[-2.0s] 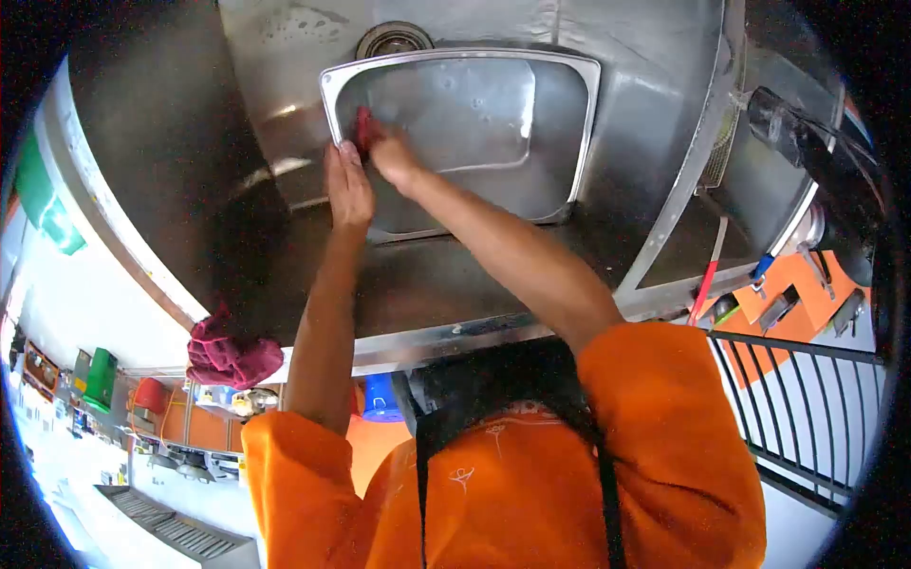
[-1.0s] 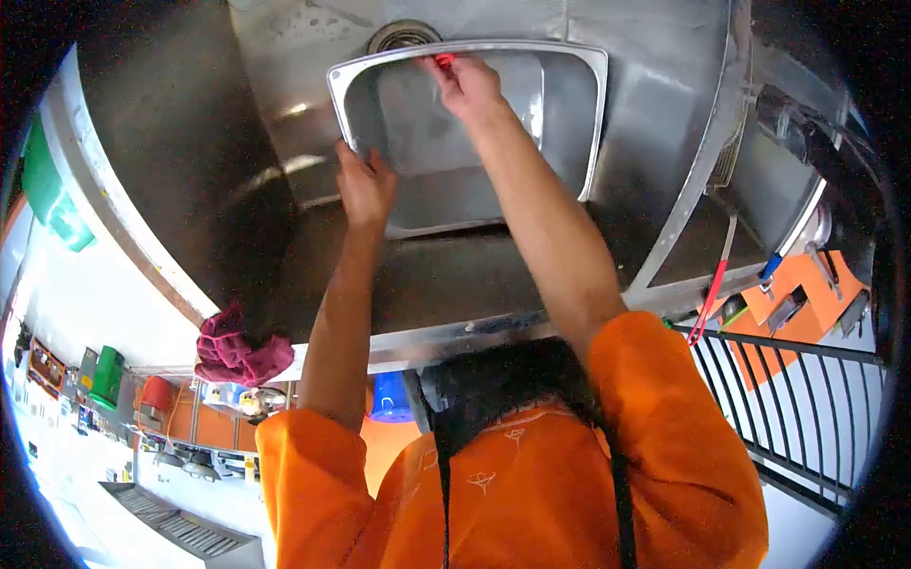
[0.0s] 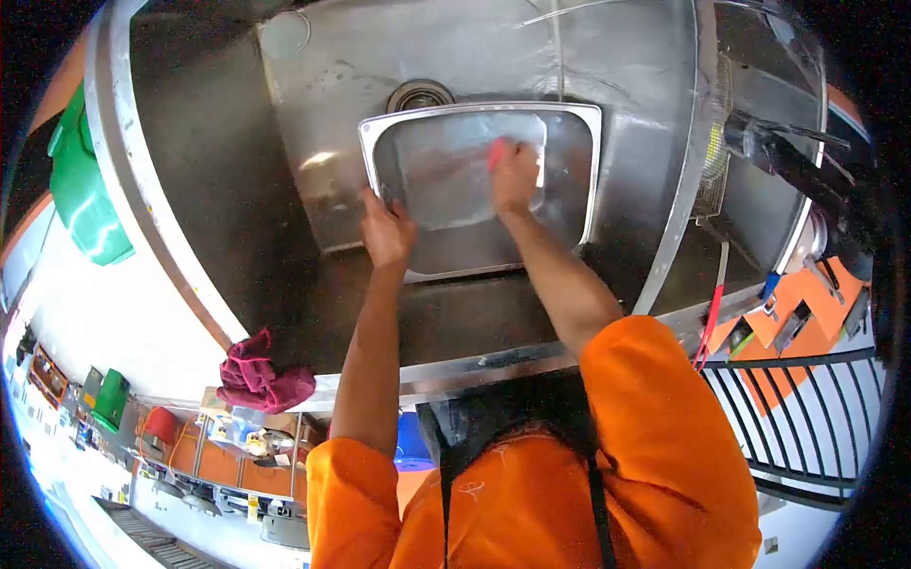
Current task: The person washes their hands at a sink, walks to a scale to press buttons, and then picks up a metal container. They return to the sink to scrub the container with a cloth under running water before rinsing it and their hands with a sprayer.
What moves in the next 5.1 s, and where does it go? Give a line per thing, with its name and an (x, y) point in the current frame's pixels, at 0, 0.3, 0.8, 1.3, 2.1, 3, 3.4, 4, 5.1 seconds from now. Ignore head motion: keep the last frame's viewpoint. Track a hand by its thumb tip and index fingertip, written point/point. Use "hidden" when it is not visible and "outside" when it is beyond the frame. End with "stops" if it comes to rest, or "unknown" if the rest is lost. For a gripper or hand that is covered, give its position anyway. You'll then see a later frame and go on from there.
rectangular steel pan: (480, 188) (481, 187) (479, 181) (481, 178) (478, 175) (470, 170) (468, 167) (477, 171) (490, 181)
red scrubbing sponge: (500, 154) (412, 156) (399, 164) (401, 164) (397, 148) (390, 132) (415, 199) (539, 136) (510, 210)
left hand: (395, 205)/(375, 195) (397, 203)/(374, 188) (390, 192)/(371, 179) (392, 199)/(375, 189) (390, 200)/(371, 190) (386, 200)/(361, 189) (385, 198)/(357, 186) (387, 196)/(365, 182) (395, 197)/(374, 177)
right hand: (500, 156)/(507, 155) (417, 179)/(413, 156) (404, 174)/(403, 153) (411, 175)/(403, 150) (399, 161)/(396, 145) (391, 128)/(394, 129) (415, 204)/(416, 201) (524, 155)/(525, 147) (503, 217)/(514, 210)

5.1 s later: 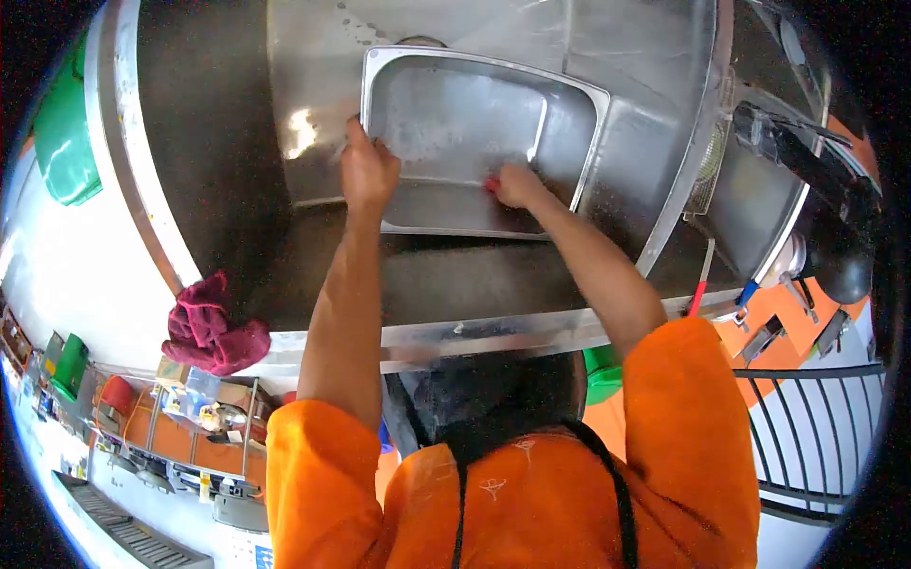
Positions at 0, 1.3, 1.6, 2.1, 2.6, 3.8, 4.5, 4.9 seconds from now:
rectangular steel pan: (480, 145) (451, 54) (466, 28) (466, 28) (466, 28) outside (593, 2) outside
red scrubbing sponge: (492, 185) (706, 164) stops
left hand: (380, 148)/(361, 125) (350, 88)/(332, 82) (403, 31)/(351, 9) unknown
right hand: (486, 188)/(498, 184) (717, 50)/(686, 61) unknown

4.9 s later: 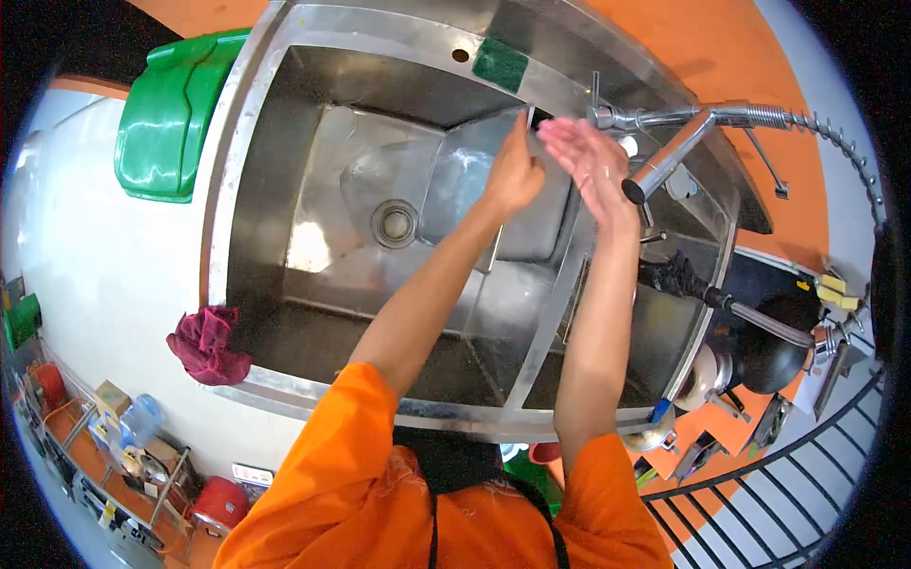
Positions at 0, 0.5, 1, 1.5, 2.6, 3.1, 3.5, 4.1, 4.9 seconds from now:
rectangular steel pan: (495, 189) (482, 205) (466, 210) (467, 210) (503, 218) (483, 206) (455, 208) (456, 195) (452, 189)
left hand: (536, 157)/(524, 112) (524, 163)/(516, 122) (527, 166)/(493, 131) (525, 164)/(493, 132) (464, 135)/(465, 143) (487, 130)/(499, 135) (532, 192)/(536, 164) (545, 205)/(542, 168) (530, 214)/(531, 195)
right hand: (582, 123)/(556, 124) (551, 106)/(532, 119) (538, 109)/(525, 123) (555, 115)/(535, 127) (533, 117)/(516, 125) (552, 124)/(534, 131) (585, 146)/(574, 139) (572, 141)/(564, 146) (543, 169)/(566, 151)

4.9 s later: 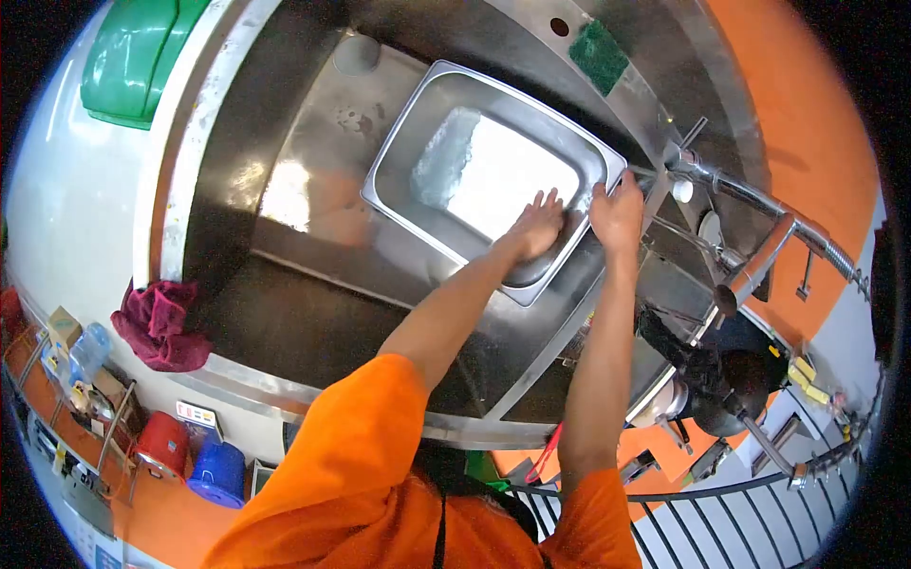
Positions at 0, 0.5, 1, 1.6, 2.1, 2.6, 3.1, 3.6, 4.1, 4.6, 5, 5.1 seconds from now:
rectangular steel pan: (491, 178) (490, 180) (490, 181) (489, 180) (490, 180) (489, 180) (488, 180) (488, 181) (485, 182) (473, 173) stops
left hand: (560, 222)/(563, 199) (520, 187)/(524, 161) (522, 195)/(536, 174) (521, 188)/(533, 173) (519, 189)/(533, 173) (518, 184)/(533, 168) (516, 186)/(529, 162) (520, 203)/(525, 171) (523, 224)/(486, 192) (456, 253)/(476, 234) (462, 256)/(492, 241) (459, 254)/(490, 240)
right hand: (599, 187)/(626, 174) (591, 189)/(614, 179) (591, 183)/(617, 168) (591, 183)/(617, 168) (592, 180)/(614, 166) (590, 183)/(613, 170) (589, 181)/(614, 166) (586, 178)/(610, 163) (580, 161)/(594, 153) (572, 148)/(586, 135) (570, 223)/(559, 230) (593, 210)/(584, 214)

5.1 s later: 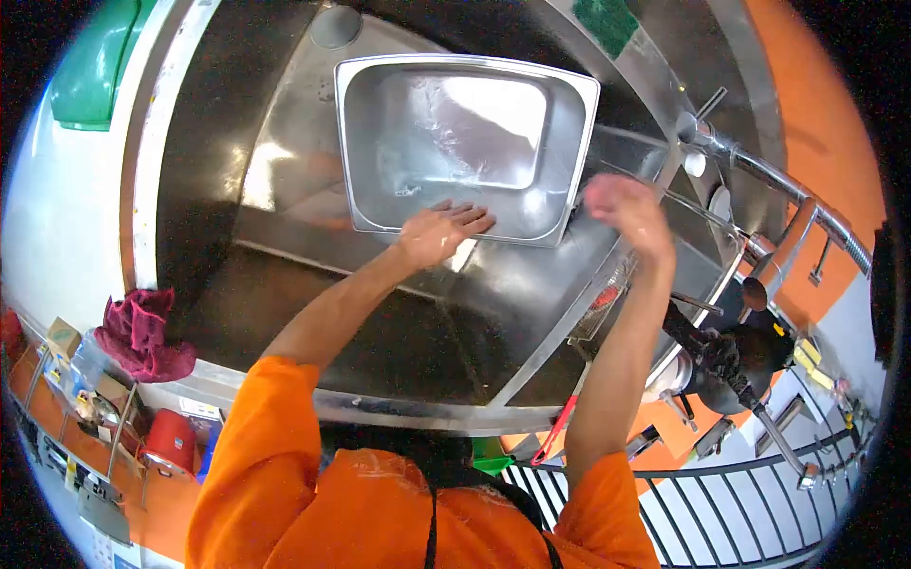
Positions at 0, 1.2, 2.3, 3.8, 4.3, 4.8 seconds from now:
rectangular steel pan: (464, 145) (444, 178) (525, 293) (496, 164) (492, 199) (424, 227)
black-taped sprayer head: (703, 346) (703, 346) (703, 346) (703, 346) (708, 396) (707, 434)
left hand: (456, 232)/(489, 216) (353, 254)/(363, 224) (356, 254)/(439, 148) (406, 167)/(401, 156) (430, 215)/(451, 199) (365, 283)/(385, 236)
right hand: (602, 183)/(591, 187) (461, 264)/(463, 245) (637, 263)/(648, 265) (633, 340)/(631, 337) (652, 333)/(668, 313) (681, 344)/(675, 328)

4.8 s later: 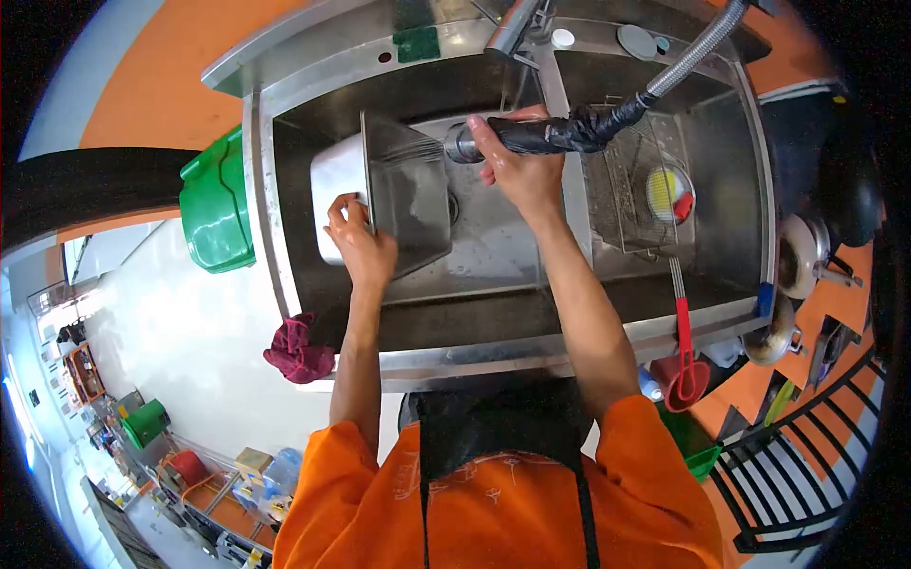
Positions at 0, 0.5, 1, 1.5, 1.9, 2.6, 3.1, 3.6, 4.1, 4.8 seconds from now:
rectangular steel pan: (382, 196) (374, 199) (373, 197) (361, 197) (370, 229) (389, 250) (411, 246) (405, 228) (436, 223) (411, 250)
red scrubbing sponge: (683, 206) (683, 206) (683, 206) (683, 206) (683, 206) (683, 206) (683, 206) (683, 206) (683, 206) (652, 226)
black-taped sprayer head: (541, 135) (549, 139) (551, 152) (554, 128) (609, 121) stops
left hand: (373, 235)/(364, 207) (369, 243)/(356, 208) (368, 246)/(363, 216) (350, 249)/(344, 225) (314, 310)/(300, 301) (330, 336)/(318, 322) (353, 330)/(341, 320) (409, 295)/(417, 275) (389, 270)/(368, 235) (369, 295)/(361, 279)
right hand: (472, 126)/(505, 125) (482, 126)/(508, 131) (480, 163)/(509, 158) (500, 143)/(527, 129) (437, 203)/(428, 160) (446, 205)/(450, 194) (449, 198)/(452, 182) (673, 237)/(658, 236) (671, 208)/(671, 207) (675, 213)/(670, 211)

